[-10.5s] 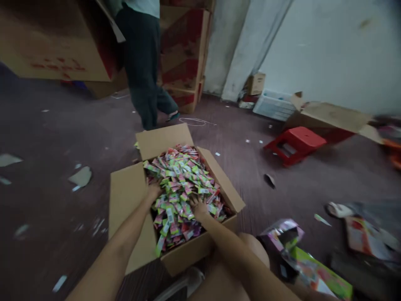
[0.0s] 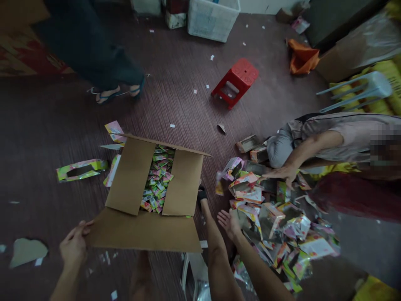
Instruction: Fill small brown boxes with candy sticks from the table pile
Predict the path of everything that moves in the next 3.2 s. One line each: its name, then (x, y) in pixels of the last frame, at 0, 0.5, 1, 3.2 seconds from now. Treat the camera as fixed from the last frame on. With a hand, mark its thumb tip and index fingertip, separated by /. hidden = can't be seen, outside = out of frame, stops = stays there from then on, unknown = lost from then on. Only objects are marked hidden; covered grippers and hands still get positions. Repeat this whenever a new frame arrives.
large cardboard box of candy: (157, 191) (158, 188) hidden (162, 164)
left hand: (91, 220)/(93, 236) (89, 215)/(89, 224) unknown
right hand: (230, 209)/(222, 210) (186, 189)/(193, 187) (180, 185)/(182, 176) (199, 151)/(201, 150)

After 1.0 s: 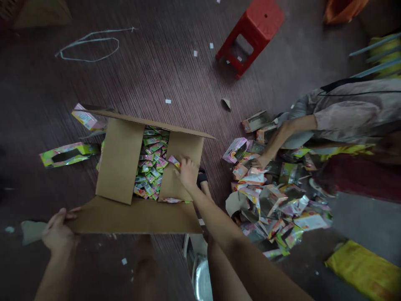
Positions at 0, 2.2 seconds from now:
right hand: (175, 173)/(178, 163) (197, 133)/(199, 131)

